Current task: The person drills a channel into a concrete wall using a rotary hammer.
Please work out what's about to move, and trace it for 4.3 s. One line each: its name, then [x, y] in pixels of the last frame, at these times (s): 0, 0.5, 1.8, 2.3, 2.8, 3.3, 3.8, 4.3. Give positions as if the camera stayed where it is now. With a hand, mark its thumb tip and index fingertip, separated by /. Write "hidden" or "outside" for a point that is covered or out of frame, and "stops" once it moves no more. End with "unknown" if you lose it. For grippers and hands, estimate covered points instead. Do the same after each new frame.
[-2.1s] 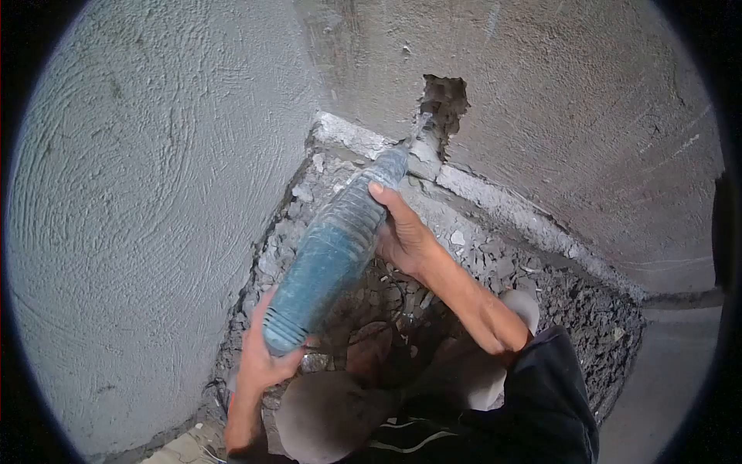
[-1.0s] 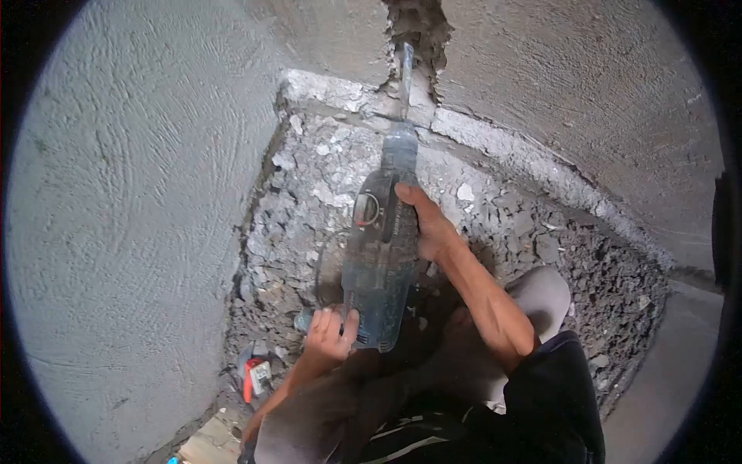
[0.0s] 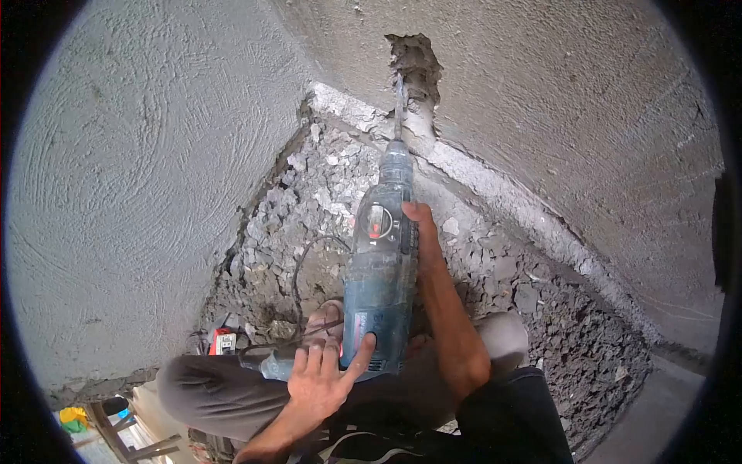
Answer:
blue Bosch rotary hammer: [381, 263] [387, 246] [354, 257] [348, 243] [270, 243] [299, 261] [327, 230] [309, 250]
left hand: [350, 366]/[367, 337] [352, 348]/[380, 319] [308, 350]/[346, 325] [296, 336]/[339, 307] [218, 301]/[254, 283] [245, 331]/[281, 316] [273, 305]/[316, 291] [258, 323]/[296, 311]
right hand: [405, 202]/[373, 200] [405, 189]/[376, 184] [387, 184]/[351, 188] [389, 165]/[346, 172] [343, 144]/[303, 149] [348, 177]/[313, 181] [374, 155]/[338, 161] [363, 173]/[324, 182]

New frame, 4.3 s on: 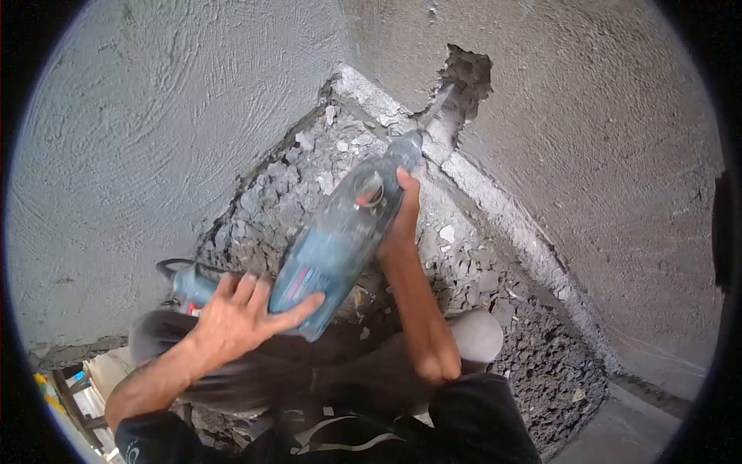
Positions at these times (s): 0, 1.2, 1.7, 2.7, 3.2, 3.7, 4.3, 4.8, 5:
blue Bosch rotary hammer: [340, 238] [310, 206] [295, 203] [332, 224] [297, 184] [282, 149] [271, 84] outside outside
left hand: [269, 309]/[318, 301] [255, 237]/[277, 225] [241, 236]/[260, 219] [280, 265]/[301, 248] [229, 235]/[247, 201] [204, 204]/[213, 153] [151, 165]/[155, 118] [171, 10]/outside outside
right hand: [403, 171]/[361, 171] [361, 164]/[356, 157] [336, 167]/[337, 161] [380, 177]/[376, 172] [337, 150]/[347, 146] [345, 109]/[345, 107] [367, 59]/[373, 76] outside outside

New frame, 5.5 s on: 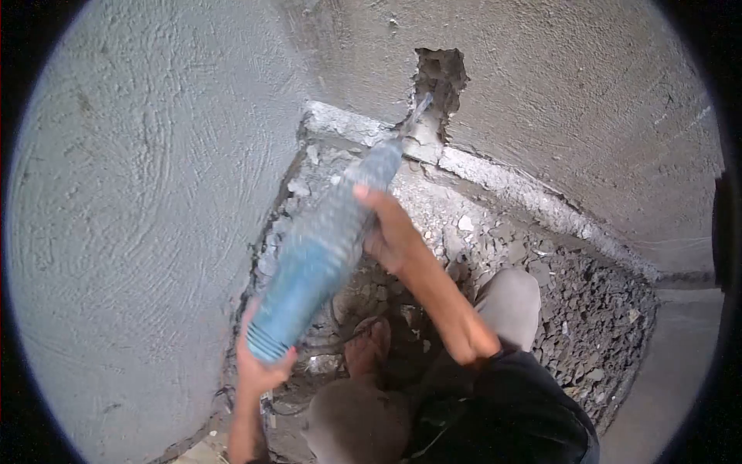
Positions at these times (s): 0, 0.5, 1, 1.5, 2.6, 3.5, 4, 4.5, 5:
blue Bosch rotary hammer: [321, 247] [351, 245] [375, 228] [328, 257] [346, 232] [381, 231] [353, 237] [367, 228] [365, 220]
left hand: [292, 353]/[269, 311] [325, 350]/[312, 329] [360, 315]/[337, 291] [310, 368]/[274, 330] [322, 326]/[291, 287] [360, 328]/[327, 279] [307, 342]/[282, 310] [316, 326]/[305, 305] [322, 317]/[313, 284]
right hand: [359, 189]/[343, 182] [360, 201]/[365, 175] [398, 164]/[388, 157] [357, 205]/[354, 186] [373, 180]/[356, 177] [420, 164]/[384, 163] [391, 183]/[358, 181] [403, 176]/[363, 172] [409, 161]/[361, 157]

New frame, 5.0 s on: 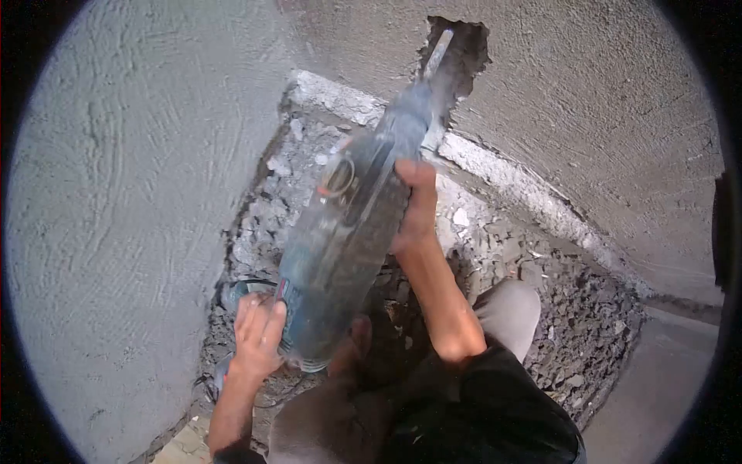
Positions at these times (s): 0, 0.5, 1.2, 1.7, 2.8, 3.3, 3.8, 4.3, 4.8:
blue Bosch rotary hammer: [347, 232] [315, 265] [271, 274] [271, 273] [286, 308] [324, 336] [358, 335] [388, 350] [410, 363]
left hand: [295, 332]/[283, 302] [270, 365]/[247, 349] [223, 380]/[187, 358] [224, 384]/[182, 353] [249, 410]/[211, 377] [268, 426]/[228, 403] [284, 443]/[246, 420] [300, 456]/[269, 447] outside
right hand: [409, 164]/[345, 149] [351, 246]/[297, 204] [362, 178]/[269, 148] [373, 147]/[271, 132] [372, 205]/[289, 194] [441, 232]/[320, 209] [507, 179]/[367, 164] [521, 185]/[396, 165] [539, 178]/[419, 163]

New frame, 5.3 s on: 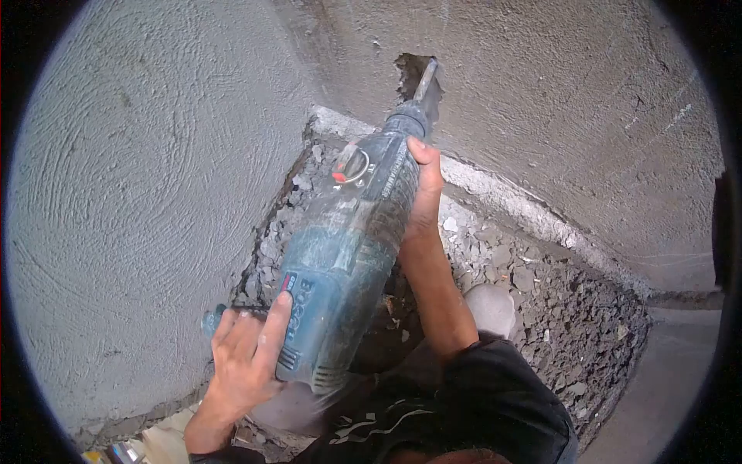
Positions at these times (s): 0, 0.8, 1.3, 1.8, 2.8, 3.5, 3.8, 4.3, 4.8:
blue Bosch rotary hammer: [351, 230] [401, 263] [404, 241] [381, 242] [304, 261] [342, 269] [344, 262] [348, 250] [357, 232]
left hand: [304, 359]/[283, 293] [327, 393]/[352, 329] [342, 367]/[367, 308] [321, 363]/[336, 298] [254, 355]/[244, 293] [280, 346]/[288, 314] [284, 339]/[295, 307] [283, 324]/[294, 296] [295, 310]/[311, 272]
right hand: [418, 137]/[370, 137] [469, 127]/[407, 123] [462, 123]/[404, 124] [445, 149]/[396, 149] [345, 202]/[318, 203] [391, 193]/[349, 200] [389, 192]/[357, 199] [397, 180]/[360, 184] [418, 150]/[377, 154]

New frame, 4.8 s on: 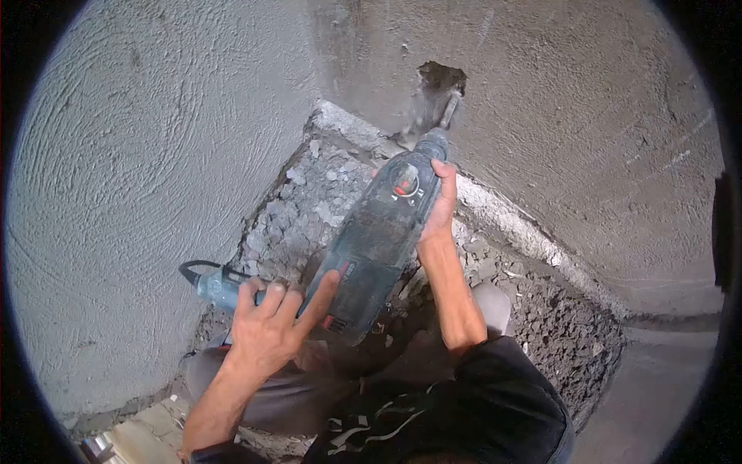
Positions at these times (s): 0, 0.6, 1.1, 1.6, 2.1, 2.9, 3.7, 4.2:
blue Bosch rotary hammer: [378, 234] [346, 252] [353, 256] [355, 254] [374, 260] [345, 263] [361, 240] [359, 240]
left hand: [305, 313]/[329, 273] [273, 329]/[291, 297] [277, 334]/[291, 302] [281, 336]/[293, 302] [311, 345]/[320, 304] [293, 365]/[294, 319] [307, 351]/[296, 289] [292, 364]/[284, 281]
right hand: [442, 160]/[399, 158] [406, 182]/[362, 182] [416, 181]/[375, 181] [418, 177]/[379, 179] [435, 171]/[407, 170] [391, 176]/[362, 181] [416, 156]/[380, 157] [417, 135]/[390, 140]

